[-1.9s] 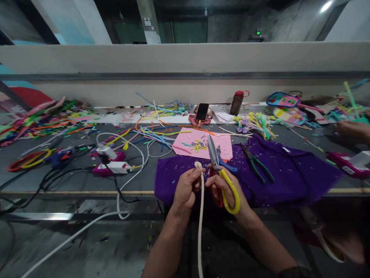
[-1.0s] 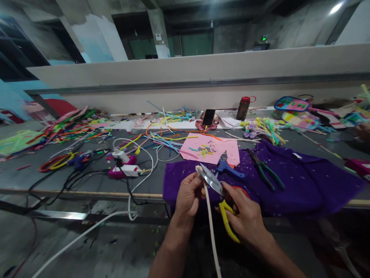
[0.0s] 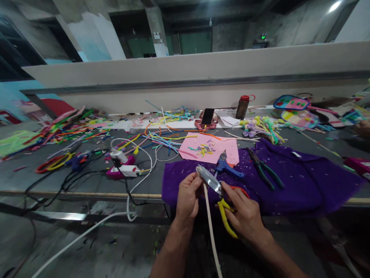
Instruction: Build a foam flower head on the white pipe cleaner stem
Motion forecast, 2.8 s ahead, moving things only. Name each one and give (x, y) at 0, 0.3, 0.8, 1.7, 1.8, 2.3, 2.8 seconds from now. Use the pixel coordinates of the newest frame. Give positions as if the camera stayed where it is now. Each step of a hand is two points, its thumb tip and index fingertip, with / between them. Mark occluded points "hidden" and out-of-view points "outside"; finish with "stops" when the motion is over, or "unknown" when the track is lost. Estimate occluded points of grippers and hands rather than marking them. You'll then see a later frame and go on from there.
scissors with red and yellow handles: (223, 195) (222, 195) (221, 196) (224, 195) (224, 195) (224, 194) (230, 196)

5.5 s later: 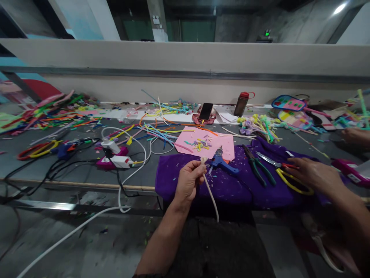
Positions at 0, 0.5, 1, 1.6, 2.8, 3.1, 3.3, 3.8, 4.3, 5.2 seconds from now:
white pipe cleaner stem with flower head: (210, 190) (206, 191) (207, 192) (206, 191) (202, 157) (202, 156) (201, 155) (200, 158) (195, 162) (193, 159)
left hand: (207, 166)/(202, 166) (200, 165)/(197, 168) (200, 167)/(198, 168) (200, 166)/(198, 169) (202, 135)/(202, 140) (202, 135)/(203, 139) (201, 133)/(202, 139) (202, 135)/(204, 139) (209, 138)/(211, 142) (201, 134)/(201, 135)
right hand: (287, 169)/(289, 163) (247, 176)/(246, 181) (238, 173)/(236, 173) (235, 168)/(229, 168) (227, 142)/(224, 143) (225, 147)/(225, 150) (225, 148)/(227, 151) (225, 144)/(220, 141) (224, 140)/(220, 138) (223, 144)/(220, 144)

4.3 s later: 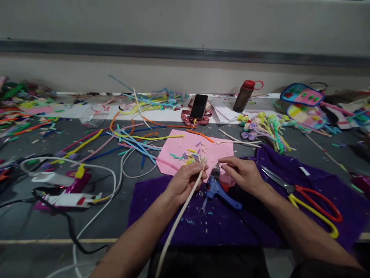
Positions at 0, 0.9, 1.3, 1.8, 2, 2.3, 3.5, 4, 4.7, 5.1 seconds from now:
white pipe cleaner stem with flower head: (183, 210) (181, 202) (179, 200) (174, 196) (183, 195) (184, 194) (200, 215) (203, 213) (204, 220) (203, 221)
left hand: (204, 165)/(207, 168) (191, 160)/(191, 159) (188, 157)/(188, 158) (179, 154)/(180, 154) (179, 156)/(180, 155) (181, 156)/(184, 155) (201, 167)/(201, 167) (202, 168)/(205, 168) (204, 170)/(208, 172) (205, 170)/(208, 173)
right hand: (225, 168)/(219, 163) (223, 171)/(219, 169) (223, 167)/(220, 166) (213, 151)/(210, 149) (213, 145)/(210, 144) (207, 145)/(207, 146) (210, 164)/(210, 164) (207, 166)/(208, 168) (208, 168)/(208, 170) (209, 168)/(210, 171)

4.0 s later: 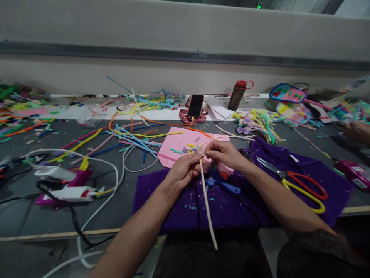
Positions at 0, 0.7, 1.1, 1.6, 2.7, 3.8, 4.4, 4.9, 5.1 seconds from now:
white pipe cleaner stem with flower head: (205, 196) (206, 200) (205, 201) (203, 197) (199, 196) (200, 191) (202, 189) (205, 193) (214, 189)
blue hot glue gun: (217, 181) (217, 181) (217, 181) (217, 181) (217, 181) (226, 167) (245, 146) (232, 162) (229, 166)
right hand: (207, 154)/(207, 156) (208, 154)/(208, 157) (208, 154)/(210, 157) (208, 152)/(205, 151) (220, 147)/(215, 147) (233, 177)/(232, 173) (252, 149)/(235, 152) (236, 179)/(228, 183) (232, 180)/(225, 183)

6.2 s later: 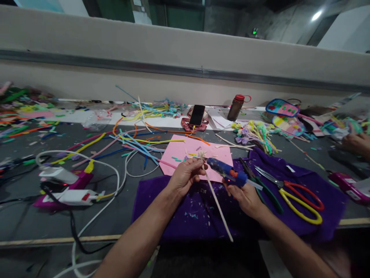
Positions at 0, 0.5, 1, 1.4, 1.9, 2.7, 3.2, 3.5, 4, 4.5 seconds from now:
white pipe cleaner stem with flower head: (214, 196) (214, 197) (209, 193) (210, 194) (210, 196) (219, 202) (211, 208) (197, 212) (186, 211) (180, 208)
blue hot glue gun: (228, 172) (229, 172) (224, 187) stops
left hand: (204, 162)/(205, 163) (204, 161)/(205, 163) (200, 157)/(201, 158) (202, 158)/(203, 160) (203, 159)/(204, 161) (208, 164)/(210, 166) (208, 165)/(209, 168) (210, 168)/(211, 171) (212, 170)/(211, 176) (212, 171)/(212, 176)
right hand: (229, 186)/(228, 193) (230, 187)/(229, 194) (232, 198)/(230, 184) (231, 167)/(228, 164) (216, 153)/(216, 154) (211, 164)/(212, 168) (216, 162)/(214, 163) (221, 160)/(218, 161) (219, 163)/(216, 166) (218, 165)/(214, 169)

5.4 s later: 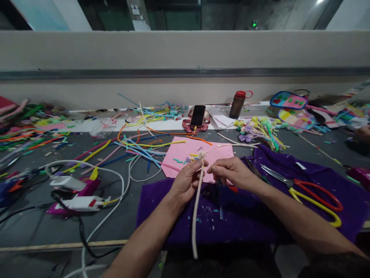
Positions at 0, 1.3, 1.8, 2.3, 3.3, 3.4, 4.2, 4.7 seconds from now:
white pipe cleaner stem with flower head: (197, 201) (202, 198) (202, 191) (199, 184) (196, 186) (199, 187) (200, 189) (200, 190)
left hand: (204, 162)/(207, 164) (205, 163)/(207, 164) (200, 159)/(204, 161) (195, 158)/(195, 161) (197, 159)/(198, 164) (198, 160)/(200, 162) (201, 160)/(204, 160) (202, 160)/(204, 161)
right hand: (212, 169)/(212, 178) (223, 262)/(211, 241) unknown

